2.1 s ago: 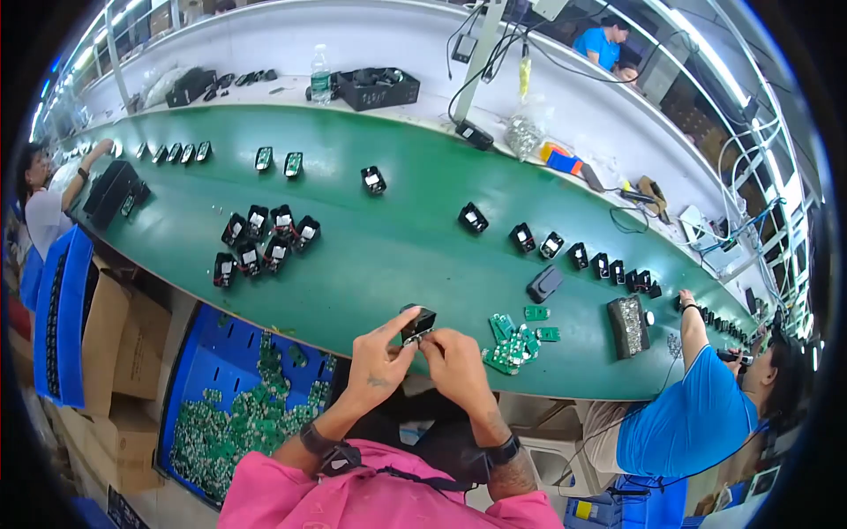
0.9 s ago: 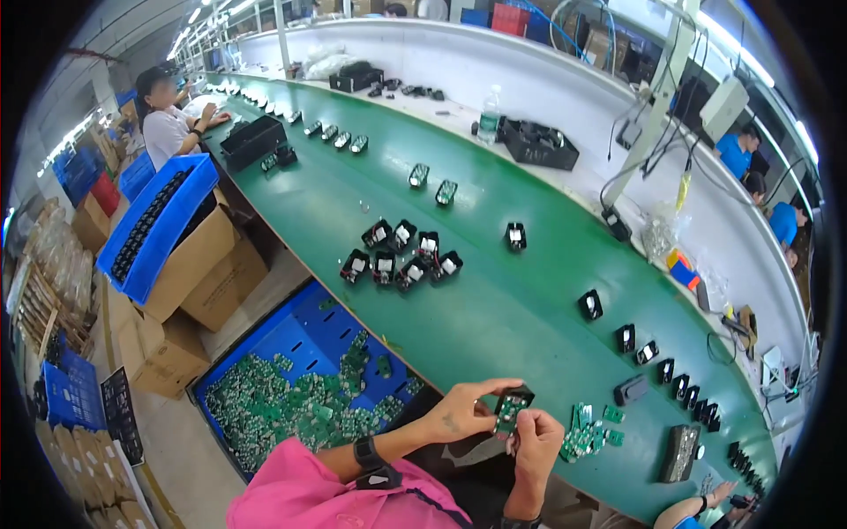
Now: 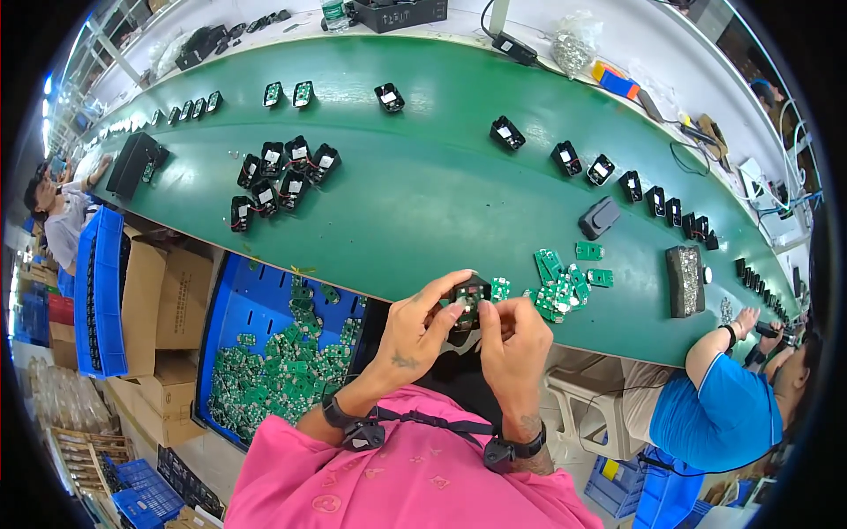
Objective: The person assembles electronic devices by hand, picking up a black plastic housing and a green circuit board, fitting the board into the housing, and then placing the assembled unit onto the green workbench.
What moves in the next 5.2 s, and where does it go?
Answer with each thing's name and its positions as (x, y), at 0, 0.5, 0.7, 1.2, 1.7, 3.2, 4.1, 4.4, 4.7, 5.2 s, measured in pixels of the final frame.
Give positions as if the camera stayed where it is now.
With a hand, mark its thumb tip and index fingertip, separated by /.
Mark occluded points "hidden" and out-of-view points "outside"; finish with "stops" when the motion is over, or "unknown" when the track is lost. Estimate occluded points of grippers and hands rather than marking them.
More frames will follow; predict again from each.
black plastic housing: (470, 299) (478, 294) (473, 275) (470, 264) (465, 221) (320, 93) stops
green circuit board: (467, 305) (476, 296) (472, 276) (469, 263) (464, 220) (320, 91) stops
black plastic housing: (389, 97) (389, 97) (389, 97) (389, 97) (389, 97) (457, 252) (459, 248) stops
green circuit board: (500, 288) (500, 288) (500, 288) (500, 288) (500, 288) (499, 286) (488, 286) (486, 278) (473, 251) (464, 250)
left hand: (459, 309)/(464, 276) (466, 296)/(467, 268) (460, 272)/(463, 247) (460, 252)/(469, 256) (470, 255)/(470, 200) (453, 277)/(462, 227) (463, 289)/(460, 274) (459, 251)/(455, 241) (457, 261)/(455, 254) (448, 268)/(446, 238)
right hand: (486, 305)/(491, 307) (484, 288)/(487, 268) (480, 269)/(486, 249) (477, 262)/(468, 266) (475, 237)/(476, 225) (486, 312)/(511, 297) (480, 307)/(496, 269) (503, 279)/(510, 271) (495, 256)/(500, 255) (480, 252)/(486, 254)

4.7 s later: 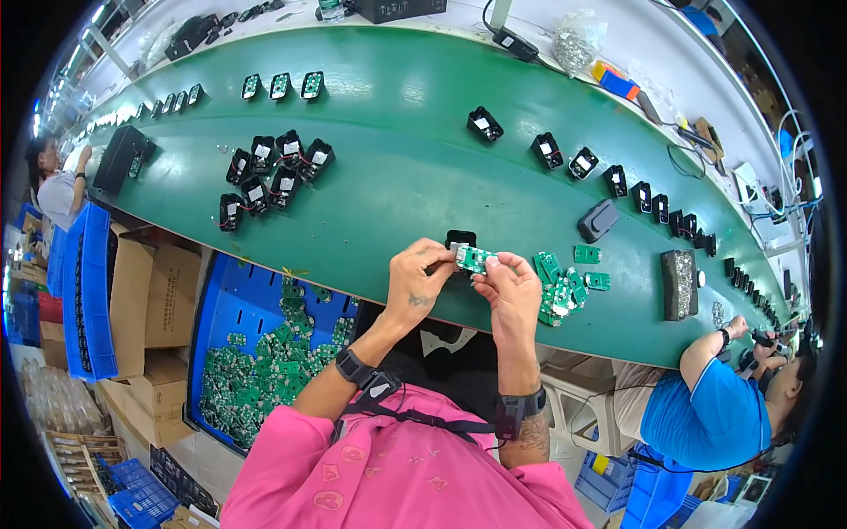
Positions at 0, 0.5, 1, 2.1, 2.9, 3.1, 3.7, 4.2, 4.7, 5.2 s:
black plastic housing: (461, 247) (461, 247) (465, 250) (477, 267) (443, 262) (473, 268) (472, 278) (462, 291) (492, 299) (481, 291)
green circuit board: (475, 259) (464, 257) (461, 257) (471, 274) (465, 283) (490, 291) (484, 298) (475, 309) (498, 309) (490, 309)
left hand: (453, 263)/(452, 257) (444, 270)/(442, 240) (457, 275)/(456, 227) (469, 289)/(479, 240) (444, 289)/(459, 256) (459, 289)/(476, 259) (463, 286)/(469, 251) (464, 300)/(471, 265) (486, 310)/(492, 277) (476, 304)/(481, 267)
right hand: (492, 259)/(497, 257) (476, 254)/(482, 255) (473, 258)/(479, 253) (487, 272)/(498, 266) (461, 268)/(453, 274) (480, 273)/(470, 282) (478, 289)/(480, 284) (466, 296)/(469, 295) (491, 304)/(493, 301) (481, 303)/(482, 294)

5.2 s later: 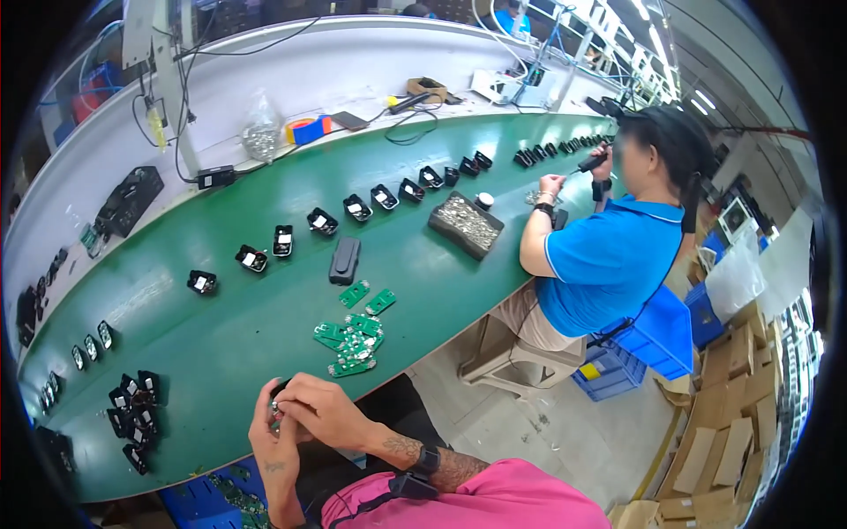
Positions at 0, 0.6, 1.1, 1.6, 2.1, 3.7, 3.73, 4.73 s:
black plastic housing: (281, 401) (281, 384) (259, 406) (265, 408) (276, 418) (290, 412) (291, 411) (289, 401)
green circuit board: (277, 413) (287, 392) (269, 415) (279, 411) (286, 414) (288, 414) (288, 414) (289, 401)
left hand: (290, 409)/(275, 383) (289, 406)/(268, 376) (287, 428)/(264, 391) (291, 427)/(276, 391) (295, 411)/(280, 382) (304, 423)/(291, 389) (304, 423)/(291, 389) (287, 396)/(290, 384)
right hand: (286, 408)/(282, 402) (308, 401)/(310, 399) (302, 413)/(302, 411) (308, 412)/(307, 410) (325, 395)/(327, 390) (312, 394)/(324, 396) (313, 394)/(324, 395) (308, 392)/(301, 380)

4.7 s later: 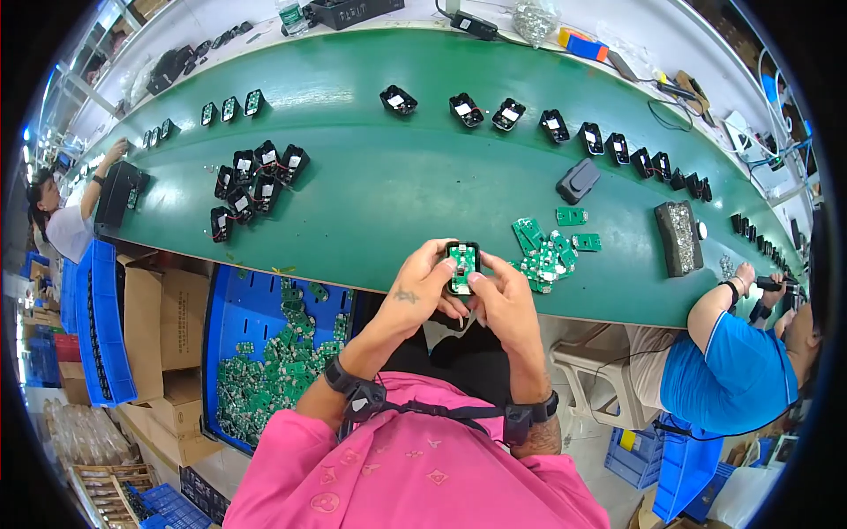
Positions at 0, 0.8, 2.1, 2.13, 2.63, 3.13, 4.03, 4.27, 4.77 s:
black plastic housing: (462, 267) (439, 210) (311, 93) stops
green circuit board: (462, 267) (434, 207) (308, 91) stops
black plastic housing: (398, 101) (398, 101) (462, 234) (457, 240) (469, 240) stops
green circuit board: hidden hidden hidden hidden (575, 273) (450, 264) (456, 267) (455, 268) (473, 247)
left hand: (456, 259)/(463, 250) (444, 223)/(431, 187) (451, 247)/(458, 198) (444, 260)/(454, 212) (438, 260)/(427, 225) (418, 269)/(415, 255) (418, 268)/(417, 258) (419, 268)/(418, 257) (447, 260)/(443, 225)
right hand: (478, 270)/(474, 254) (432, 245)/(449, 201) (553, 269)/(569, 258) (544, 265)/(560, 255) (589, 262)/(578, 264) (461, 273)/(464, 274) (472, 271)/(473, 275) (468, 271)/(471, 274) (485, 250)/(491, 250)

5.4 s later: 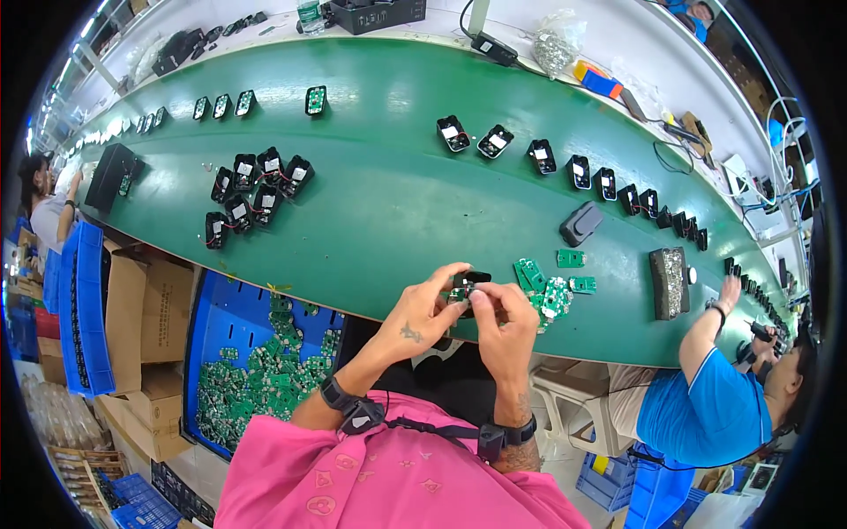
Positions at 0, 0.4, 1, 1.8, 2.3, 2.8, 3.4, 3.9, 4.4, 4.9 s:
black plastic housing: (471, 288) (484, 302) (475, 300) (475, 309) (435, 296) (436, 288) (465, 327) (479, 333) (487, 324) (489, 327)
green circuit board: (462, 292) (473, 309) (475, 324) (478, 330) (439, 305) (447, 309) (479, 357) (485, 349) (492, 336) (487, 334)
left hand: (462, 306)/(466, 270) (482, 319)/(490, 277) (462, 336)/(469, 287) (457, 339)/(482, 298) (433, 312)/(436, 270) (418, 277)/(435, 267) (461, 332)/(474, 290) (472, 353)/(490, 290) (468, 344)/(486, 296) (476, 336)/(485, 297)
right hand: (485, 295)/(489, 288) (495, 310)/(495, 314) (485, 336)/(491, 335) (483, 340)/(486, 337) (450, 317)/(457, 315) (447, 321)/(456, 318) (493, 352)/(490, 355) (501, 346)/(498, 350) (500, 336)/(501, 342) (503, 331)/(507, 333)

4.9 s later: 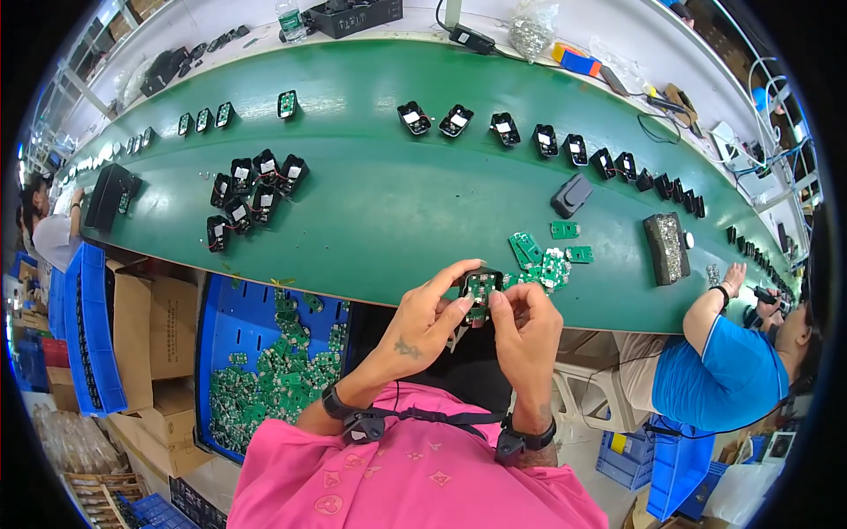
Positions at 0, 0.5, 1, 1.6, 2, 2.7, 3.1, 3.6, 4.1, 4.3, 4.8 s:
black plastic housing: (480, 291) (483, 289) (475, 281) (417, 211) (317, 110) (310, 105) stops
green circuit board: (478, 296) (481, 291) (475, 281) (417, 211) (317, 108) (310, 103) stops
black plastic housing: (413, 119) (413, 119) (413, 119) (413, 119) (413, 119) (420, 160) (461, 249) stops
green circuit board: hidden hidden hidden hidden hidden (553, 272) (562, 274) (481, 320) (477, 275) (473, 269) (473, 268)
left hand: (468, 302)/(473, 264) (469, 299)/(475, 259) (464, 274)/(474, 257) (424, 232)/(413, 187) (328, 118)/(307, 106) (424, 186)/(406, 144) (460, 282)/(448, 237) (465, 325)/(471, 313) (429, 299)/(429, 280) (427, 292)/(426, 272) (429, 283)/(427, 262)
right hand: (495, 295)/(500, 297) (490, 288)/(492, 262) (491, 268)/(476, 272) (447, 251)/(453, 236) (438, 260)/(443, 254) (550, 285)/(556, 293) (561, 283)/(562, 290) (496, 318)/(500, 313) (495, 276)/(495, 274) (492, 271)/(492, 270) (493, 269)/(493, 269)

